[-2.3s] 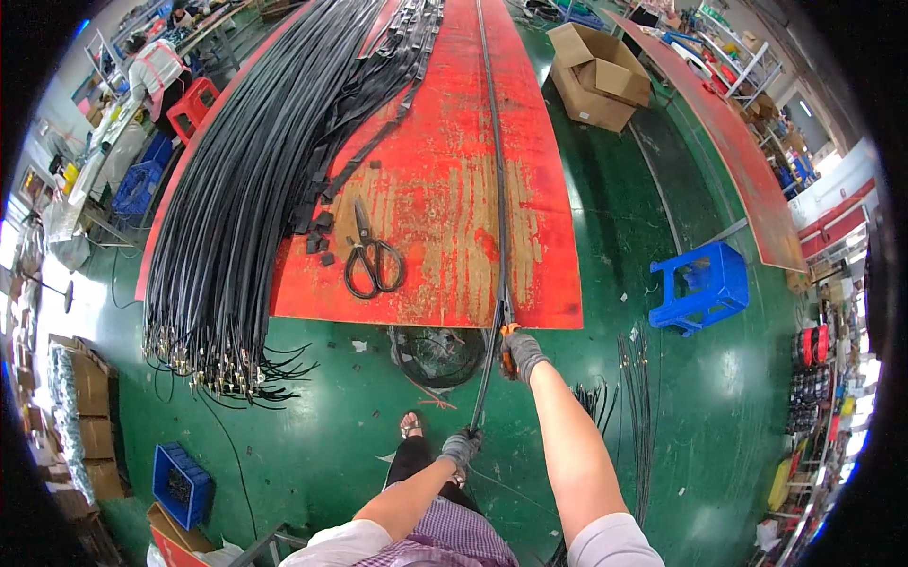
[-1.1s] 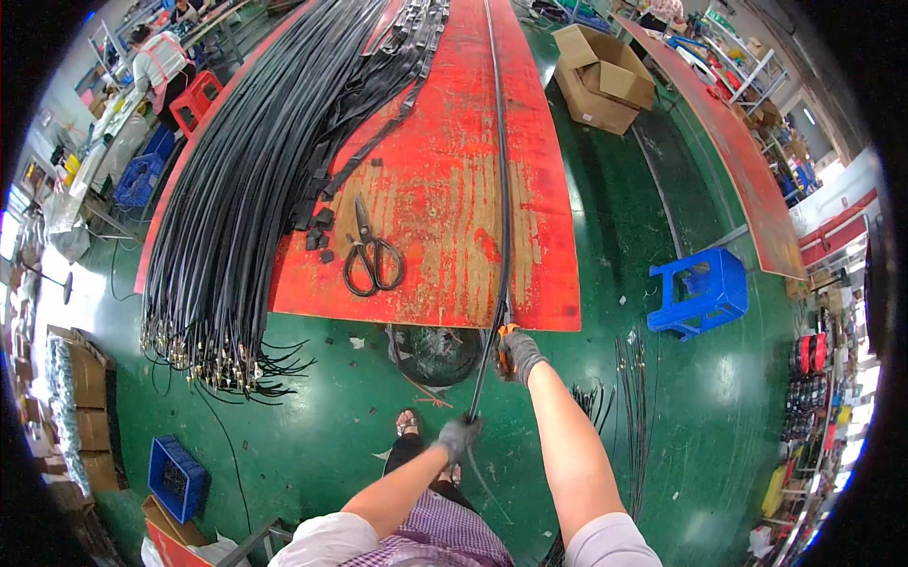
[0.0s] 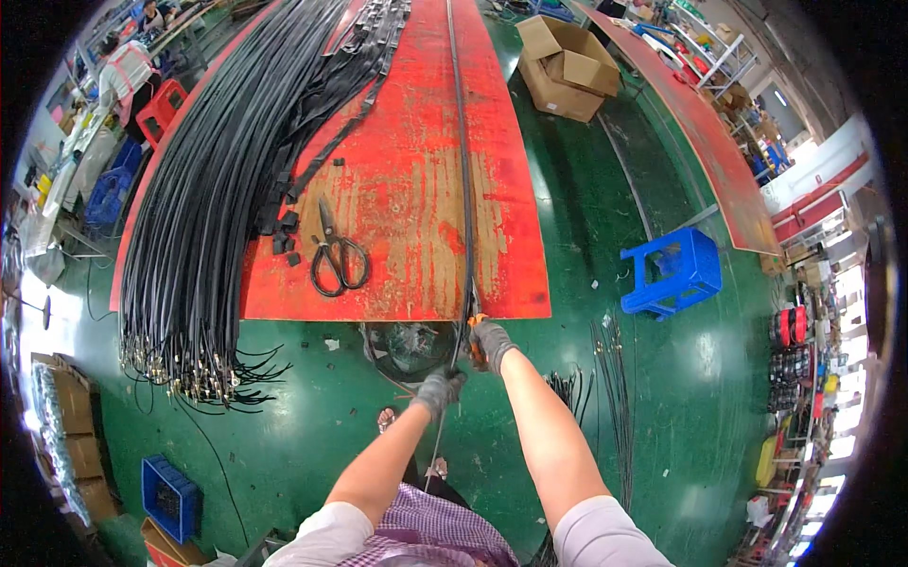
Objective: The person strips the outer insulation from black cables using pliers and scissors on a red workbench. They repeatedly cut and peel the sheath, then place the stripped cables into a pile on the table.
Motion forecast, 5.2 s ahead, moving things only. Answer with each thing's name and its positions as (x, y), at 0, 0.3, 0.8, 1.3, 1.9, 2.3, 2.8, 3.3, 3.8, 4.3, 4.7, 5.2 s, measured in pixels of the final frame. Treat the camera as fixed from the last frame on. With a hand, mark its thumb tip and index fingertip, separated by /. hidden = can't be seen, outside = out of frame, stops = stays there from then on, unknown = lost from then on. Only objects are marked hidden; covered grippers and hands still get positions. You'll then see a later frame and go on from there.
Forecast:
orange-handled pliers: (477, 322) (477, 321) (479, 320) (478, 322) (476, 326) (474, 282) (465, 252) (478, 240) (481, 240) (477, 233) (465, 248) (466, 237)
long black sheathed cable: (468, 206) (470, 226) (469, 227) (468, 226) (469, 215) (465, 178) (458, 116) (464, 136) (463, 130) (463, 129) (462, 106) (462, 88)
left hand: (456, 378)/(457, 376) (463, 379)/(463, 377) (449, 387)/(464, 389) (455, 363)/(461, 363) (444, 318)/(440, 312) (455, 286)/(456, 289) (457, 234)/(449, 245) (458, 239)/(465, 251) (468, 220)/(465, 233) (463, 237)/(466, 245) (454, 253)/(461, 256) (447, 253)/(457, 258)
right hand: (469, 332)/(472, 335) (471, 334)/(471, 338) (472, 337)/(475, 338) (471, 339)/(471, 335) (471, 340)/(473, 340) (470, 288)/(469, 300) (456, 263)/(454, 270) (477, 254)/(476, 258) (478, 256)/(477, 256) (474, 246)/(473, 247) (457, 251)/(455, 260) (463, 238)/(461, 252)

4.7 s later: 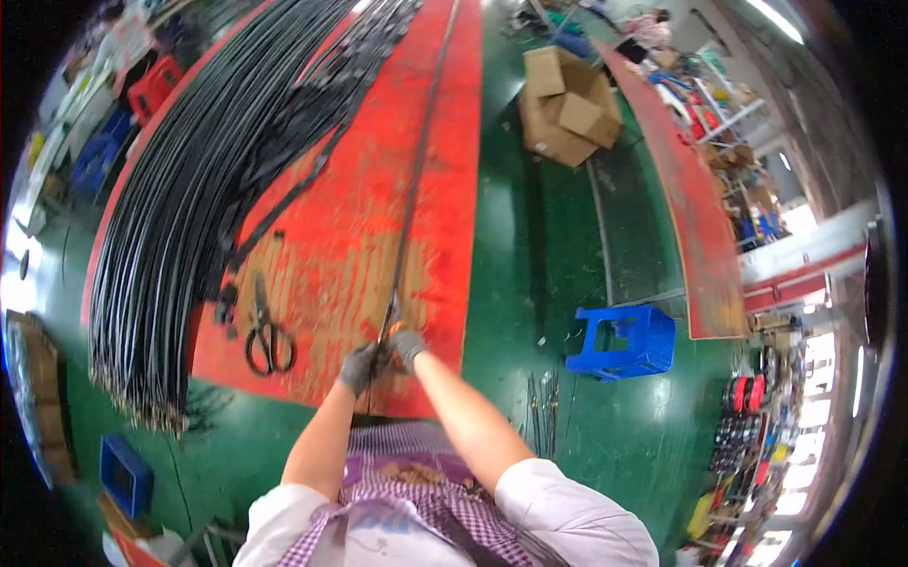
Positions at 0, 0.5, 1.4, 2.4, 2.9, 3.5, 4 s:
orange-handled pliers: (396, 326) (397, 318) (407, 316) (406, 312) (407, 305) (407, 310) (399, 309)
long black sheathed cable: (417, 177) (422, 157) (414, 195) (421, 145) (424, 136) (425, 140) (425, 145)
left hand: (377, 342)/(384, 344) (373, 338)/(380, 344) (376, 340)/(384, 346) (387, 309)/(377, 306) (399, 299)/(395, 305) (395, 307)/(391, 310) (377, 353)/(374, 351)
right hand: (387, 329)/(385, 335) (394, 319)/(390, 332) (403, 321)/(401, 327) (394, 324)/(391, 330) (398, 316)/(397, 322) (397, 320)/(394, 328) (392, 311)/(390, 318)

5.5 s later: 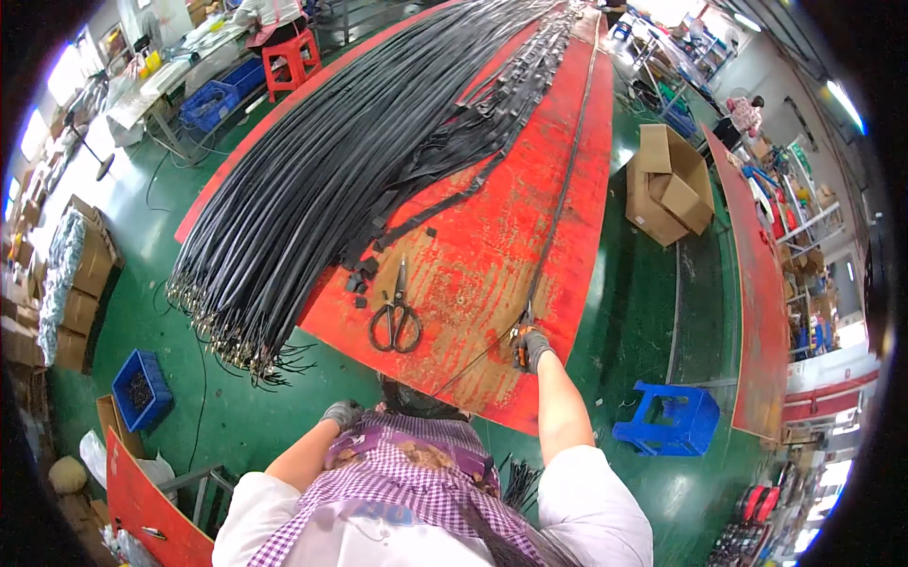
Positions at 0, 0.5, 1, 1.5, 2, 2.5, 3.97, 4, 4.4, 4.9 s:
orange-handled pliers: (525, 327) (524, 330) (527, 333) (526, 332) (490, 280) stops
large black scissors: (397, 308) (397, 308) (397, 308) (397, 308) (397, 308) (397, 307) (494, 375) stops
long black sheathed cable: (565, 191) (555, 227) (551, 234) (552, 230) (551, 216) (544, 235) (524, 279) (524, 279) (523, 282) (549, 219)
left hand: (363, 410)/(357, 409) (472, 331)/(472, 328) (518, 319)/(514, 319) (519, 321)/(513, 324) (503, 360)/(505, 366) (469, 422)/(475, 418) (468, 433)/(474, 432) (468, 433)/(474, 433) (472, 430)/(477, 431) (469, 435)/(467, 435)
right hand: (523, 327)/(517, 340) (517, 343)/(516, 345) (518, 348)/(515, 347) (515, 346)/(510, 348) (486, 293)/(500, 290) (386, 333)/(406, 308) (496, 370)/(487, 386) (496, 370)/(487, 386) (496, 369)/(487, 385) (489, 377)/(486, 381)

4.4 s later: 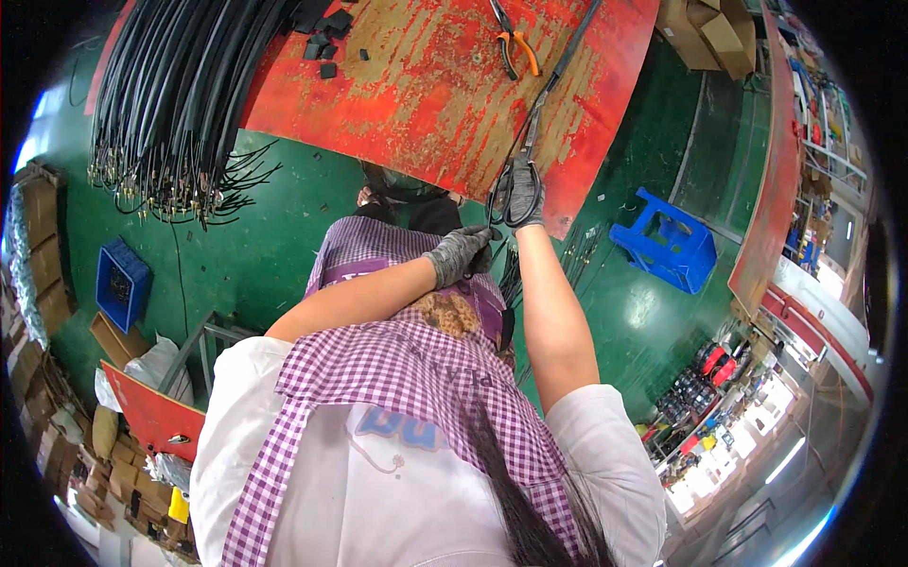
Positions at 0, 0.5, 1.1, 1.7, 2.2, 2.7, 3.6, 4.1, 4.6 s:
large black scissors: (524, 162) (522, 165) (524, 158) (525, 161) (524, 161) (535, 256) (420, 117) (395, 66) (395, 66)
long black sheathed cable: (570, 50) outside outside outside outside (581, 27) (601, 7) outside outside
left hand: (490, 233)/(495, 233) (484, 236)/(482, 236) (481, 227)/(477, 233) (482, 226)/(481, 233) (484, 226)/(483, 232) (461, 214)/(465, 212) (441, 247)/(443, 232) (535, 80)/(526, 71) (541, 70)/(535, 74)
right hand: (524, 155)/(509, 174) (511, 163)/(505, 167) (518, 155)/(504, 174) (514, 156)/(502, 171) (515, 157)/(503, 167) (530, 257)/(530, 257) (422, 130)/(437, 118) (513, 172)/(504, 178) (539, 213)/(525, 219)

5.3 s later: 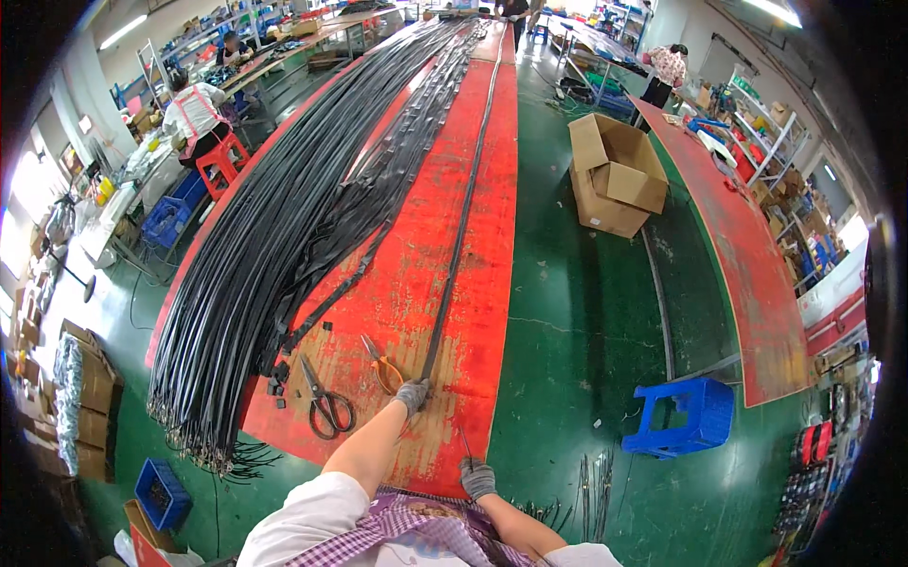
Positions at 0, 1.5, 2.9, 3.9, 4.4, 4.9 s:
long black sheathed cable: (464, 220) (463, 224) (461, 228) (461, 229) (461, 231) (457, 248)
left hand: (431, 380)/(432, 385) (428, 397)/(429, 401) (429, 402)/(428, 402) (428, 402)/(428, 403) (429, 403)/(429, 403) (432, 401)/(435, 411)

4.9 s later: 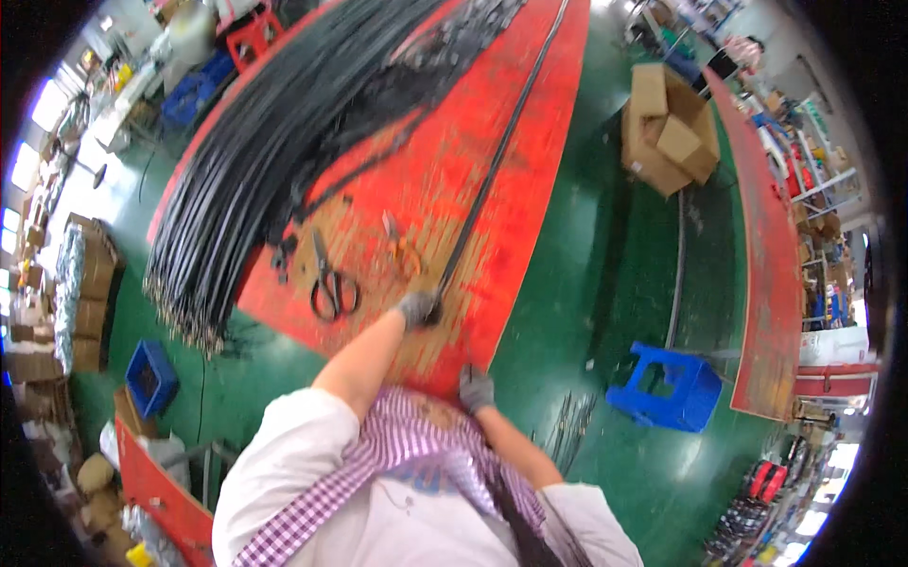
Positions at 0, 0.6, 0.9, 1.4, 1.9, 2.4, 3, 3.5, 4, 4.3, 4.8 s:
long black sheathed cable: (504, 145) (478, 202) (478, 202) (487, 189) (481, 205) (495, 166) (511, 126) (508, 132) stops
left hand: (443, 297)/(443, 309) (435, 286)/(439, 301) (435, 285)/(439, 302) (450, 279)/(449, 300) (451, 271)/(453, 287) (456, 276)/(451, 291) (454, 267)/(456, 276) (447, 261)/(453, 281) (445, 267)/(451, 286) stops

